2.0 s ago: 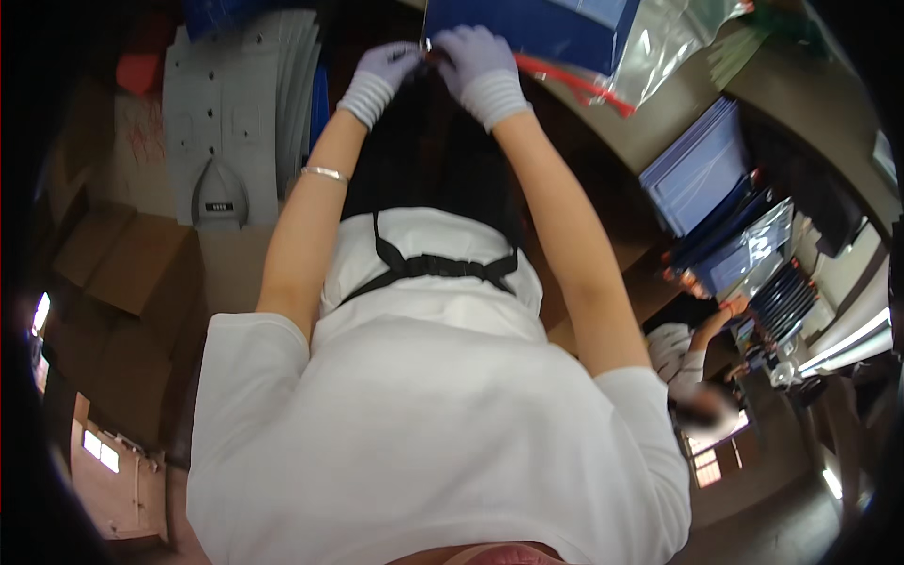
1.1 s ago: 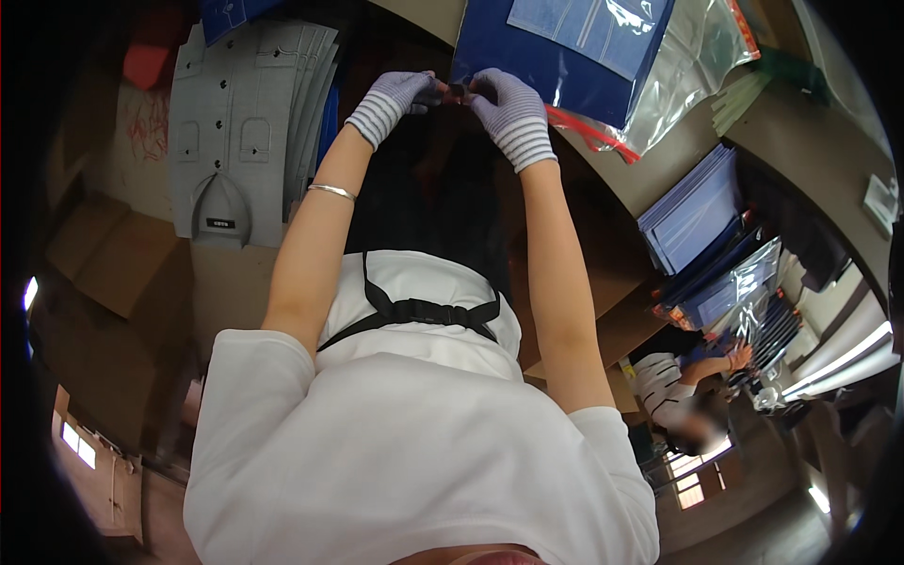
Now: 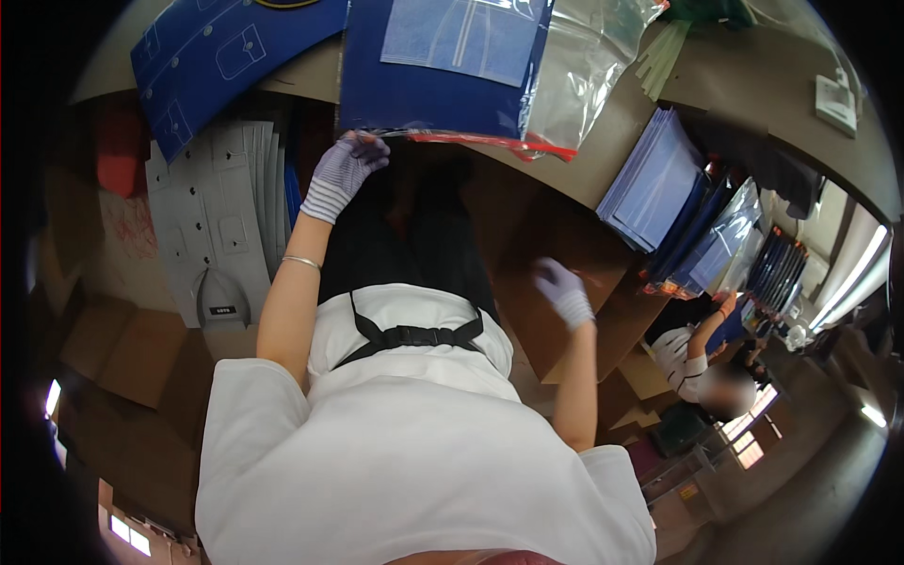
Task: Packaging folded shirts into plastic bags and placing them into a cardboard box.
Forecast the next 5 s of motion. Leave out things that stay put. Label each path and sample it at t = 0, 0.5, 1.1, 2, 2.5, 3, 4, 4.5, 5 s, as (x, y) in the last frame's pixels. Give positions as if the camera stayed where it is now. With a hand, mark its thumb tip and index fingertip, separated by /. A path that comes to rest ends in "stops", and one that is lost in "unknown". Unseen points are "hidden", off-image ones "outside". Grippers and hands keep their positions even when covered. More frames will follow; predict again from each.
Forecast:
bagged blue paper shirt set: (445, 54) outside (727, 315) (725, 239) (711, 251) stops
dark blue folded paper shirt: (226, 56) (226, 56) (226, 56) (226, 56) outside (681, 170) (572, 231) (507, 262) (522, 232)
clear plastic bag with red trim: (582, 71) (582, 71) (582, 71) (582, 71) (582, 71) (582, 71) (556, 44) (552, 40) (534, 33)
left hand: (354, 130)/(374, 136) (302, 83)/(332, 66) (294, 65)/(318, 62) (318, 68)/(303, 44) outside (689, 56)/(732, 53) outside (518, 91)/(502, 75) (427, 107)/(417, 93)
right hand: (539, 279)/(540, 264) (552, 63)/(544, 57) (720, 389)/(727, 383) (694, 229)/(715, 219) (616, 206)/(632, 188) (623, 195)/(637, 178) (556, 329)/(569, 316) (541, 347)/(545, 328) (530, 317)/(536, 301)

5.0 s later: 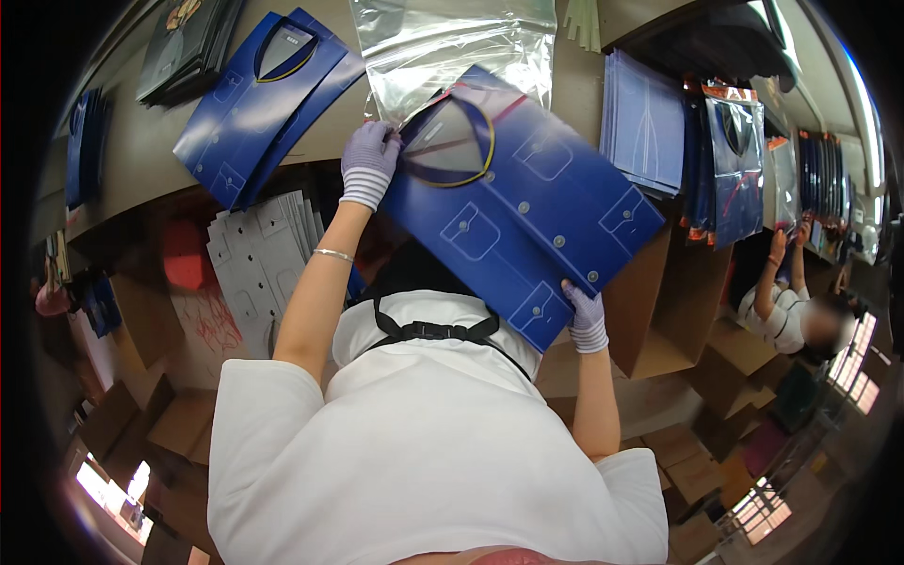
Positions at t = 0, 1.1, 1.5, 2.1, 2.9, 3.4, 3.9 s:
dark blue folded paper shirt: (520, 205) (539, 217) (499, 241) (541, 213) (506, 176) (501, 150) (505, 138)
clear plastic bag with red trim: (455, 49) (458, 64) (459, 61) (458, 69) (460, 51) (464, 50) (476, 63)
left hand: (402, 137)/(392, 131) (419, 145)/(406, 124) (390, 128)/(388, 123) (399, 152)/(395, 145) (413, 116)/(420, 120) (427, 101)/(416, 107) (424, 110)/(419, 109)
right hand: (566, 286)/(569, 271) (579, 303)/(582, 285) (572, 309)/(572, 293) (582, 300)/(584, 284) (520, 262)/(513, 266) (559, 69)/(569, 72) (581, 111)/(579, 108)

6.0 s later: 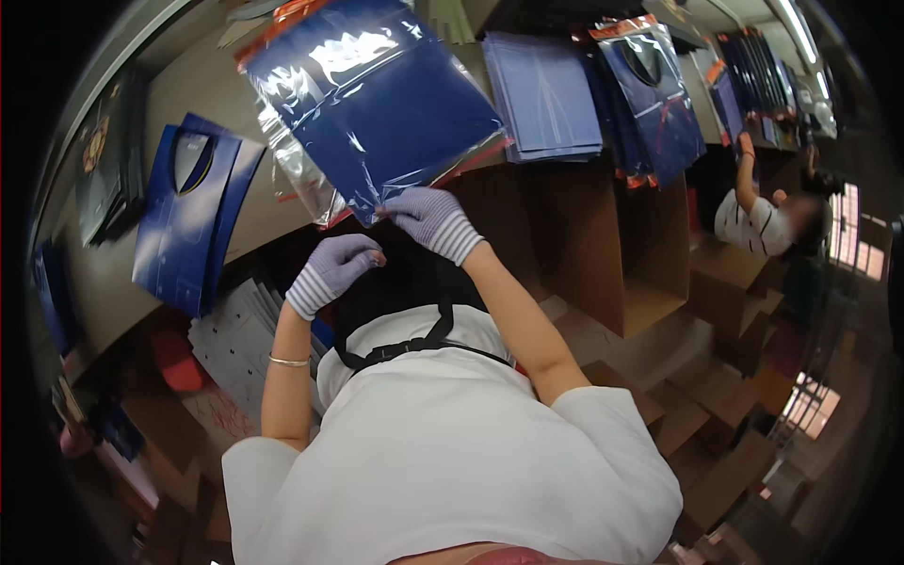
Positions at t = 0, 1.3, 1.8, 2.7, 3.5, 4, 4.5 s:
dark blue folded paper shirt: (379, 113) (383, 94) (376, 105) (328, 144) (308, 172) (299, 140) (506, 86)
clear plastic bag with red trim: (374, 107) (383, 94) (376, 105) (328, 144) (308, 172) (300, 140) (504, 80)
light blue folded paper trousers: (545, 93) (546, 150) (452, 204) (355, 124) (332, 146) (317, 127) (498, 88)
thin red peel-off strip: hidden hidden hidden (436, 185) (628, 220) (443, 153) (394, 147)
left hand: (374, 255)/(378, 256) (402, 126)/(406, 127) (418, 136)/(416, 131) (336, 237)/(351, 237) (321, 238)/(341, 243) (266, 224)/(295, 198) (262, 224)/(280, 200)
right hand: (398, 213)/(386, 205) (639, 230)/(643, 222) (529, 256)/(525, 252) (374, 225)/(369, 214) (565, 241)/(568, 230) (457, 123)/(449, 125) (595, 143)/(598, 123)

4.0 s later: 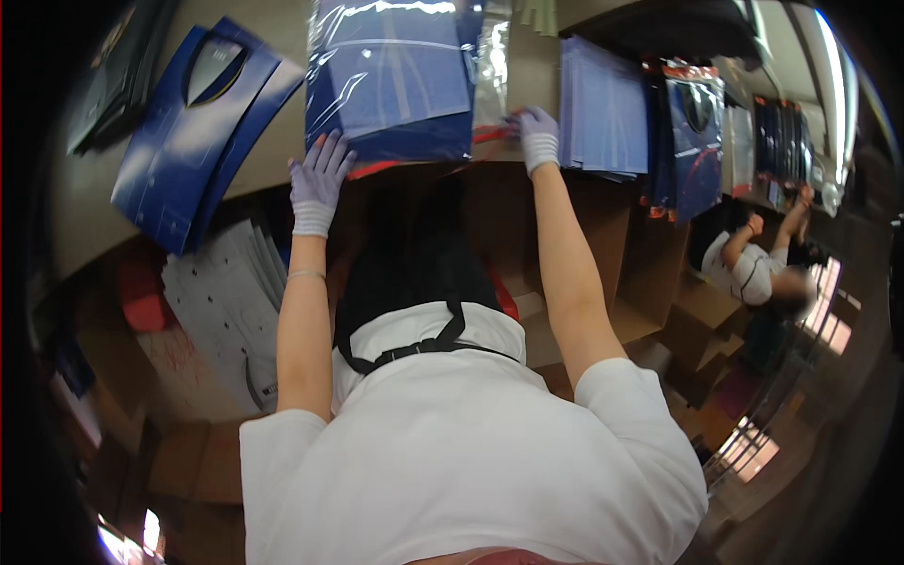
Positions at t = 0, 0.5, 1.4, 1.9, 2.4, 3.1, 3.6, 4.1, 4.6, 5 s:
dark blue folded paper shirt: (393, 71) (609, 112) (708, 159) stops
dark blue folded paper shirt: (191, 138) (191, 138) (203, 107) (173, 83) (523, 80) (653, 163) (501, 190) (534, 285) (486, 240) (507, 227)
clear plastic bag with red trim: (393, 71) (612, 106) (707, 152) stops
clear plastic bag with red trim: (490, 64) (490, 64) (490, 64) (490, 64) (490, 64) (417, 69) (435, 68) (412, 54) (417, 57) (421, 48)
light blue folded paper trousers: (400, 64) (613, 112) (713, 172) stops
thin red peel-off strip: (494, 133) (556, 126) stops
left hand: (288, 156)/(328, 135) (282, 155)/(308, 133) (252, 125)/(236, 113) (195, 18)/outside (393, 76)/(392, 70) (393, 118)/(391, 126) (370, 23)/(364, 22) (393, 89)/(391, 83) (405, 88)/(400, 85) (407, 115)/(406, 102)
right hand: (521, 109)/(513, 108) (673, 185)/(676, 166) (679, 155)/(678, 157) (470, 200)/(473, 146) (546, 152)/(550, 142) (633, 264)/(638, 255) (542, 302)/(551, 280) (629, 342)/(627, 323) (565, 291)/(572, 291) (561, 298)/(559, 281)

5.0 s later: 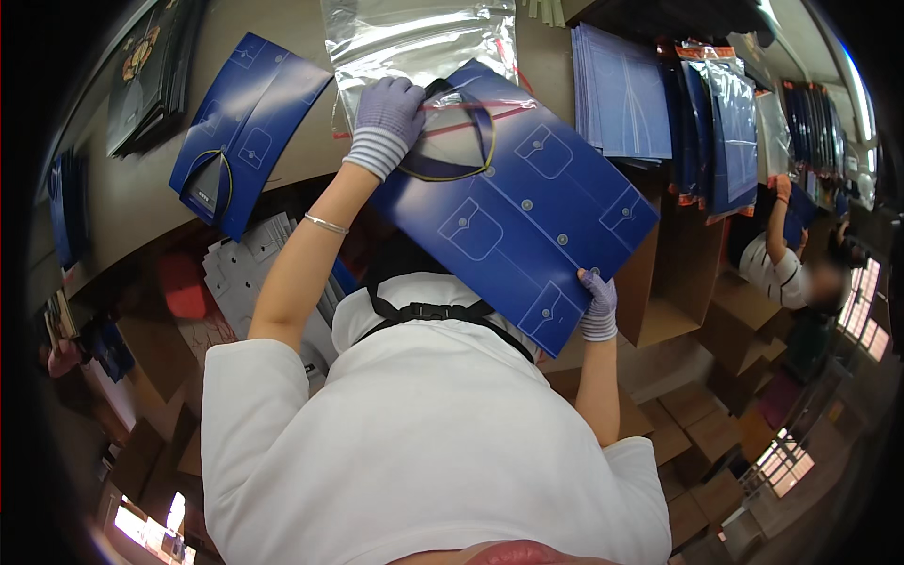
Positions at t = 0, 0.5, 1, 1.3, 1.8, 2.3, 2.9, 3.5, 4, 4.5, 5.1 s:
dark blue folded paper shirt: (520, 205) (515, 206) (508, 208) (510, 192) (480, 145) (477, 140) (474, 118) (423, 75) (458, 83) (459, 82) (448, 91)
clear plastic bag with red trim: (424, 49) (428, 58) (421, 56) (432, 68) (436, 47) (434, 50) (473, 114) (423, 75) (458, 83) (459, 82) (448, 91)
left hand: (419, 110)/(417, 98) (365, 142)/(362, 136) (358, 153)/(354, 146) (396, 168)/(394, 160) (394, 105)/(393, 107) (389, 109)/(385, 108) (416, 225)/(417, 218) (419, 74)/(448, 73) (585, 87)/(589, 93) (590, 124)/(592, 111) (583, 145)/(580, 134)
right hand: (583, 275)/(582, 260) (573, 280)/(570, 268) (559, 292)/(558, 285) (552, 283)/(550, 287) (539, 214)/(543, 225) (545, 80)/(547, 77) (571, 191)/(568, 186) (406, 263)/(387, 217) (461, 241)/(438, 205) (472, 217)/(453, 191) (446, 220)/(435, 202)

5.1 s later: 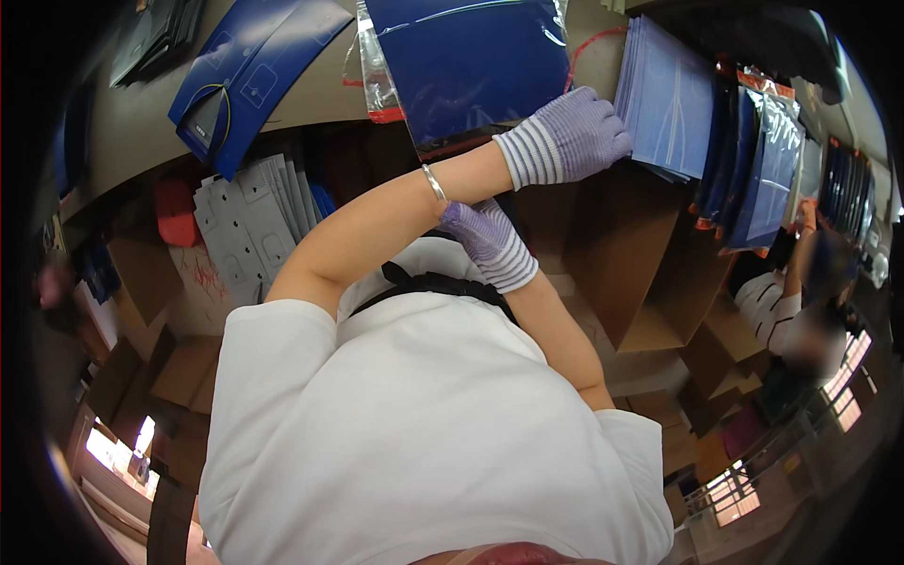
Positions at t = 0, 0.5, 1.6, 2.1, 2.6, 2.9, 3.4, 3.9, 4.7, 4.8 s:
dark blue folded paper shirt: (469, 59) (472, 26) (485, 44) (470, 50) (470, 60) (481, 62) (470, 55) (442, 75) (446, 30) (442, 24)
clear plastic bag with red trim: (469, 59) (472, 26) (485, 44) (470, 50) (470, 60) (481, 62) (470, 55) (442, 75) (448, 24) (443, 19)
light blue folded paper trousers: (668, 99) (672, 103) (528, 132) (454, 27) (454, 40) (468, 45) (471, 47) (437, 69) (447, 40) (443, 39)
thin red peel-off strip: hidden (531, 124) hidden (484, 144) (490, 141) (503, 143) (513, 128) hidden hidden hidden
left hand: (611, 149)/(612, 137) (474, 113)/(468, 98) (498, 115)/(502, 109) (395, 112)/(407, 120) (396, 139)/(406, 142) (408, 138)/(413, 142) (448, 133)/(455, 155) (392, 157)/(406, 168) (327, 106)/(354, 93) (325, 109)/(352, 95)
right hand: (439, 204)/(435, 177) (645, 159)/(630, 170) (517, 207)/(512, 201) (501, 166)/(500, 155) (409, 159)/(410, 145) (413, 149)/(416, 145) (442, 165)/(450, 159) (707, 239)/(711, 243) (526, 45)/(539, 46) (519, 41)/(533, 43)

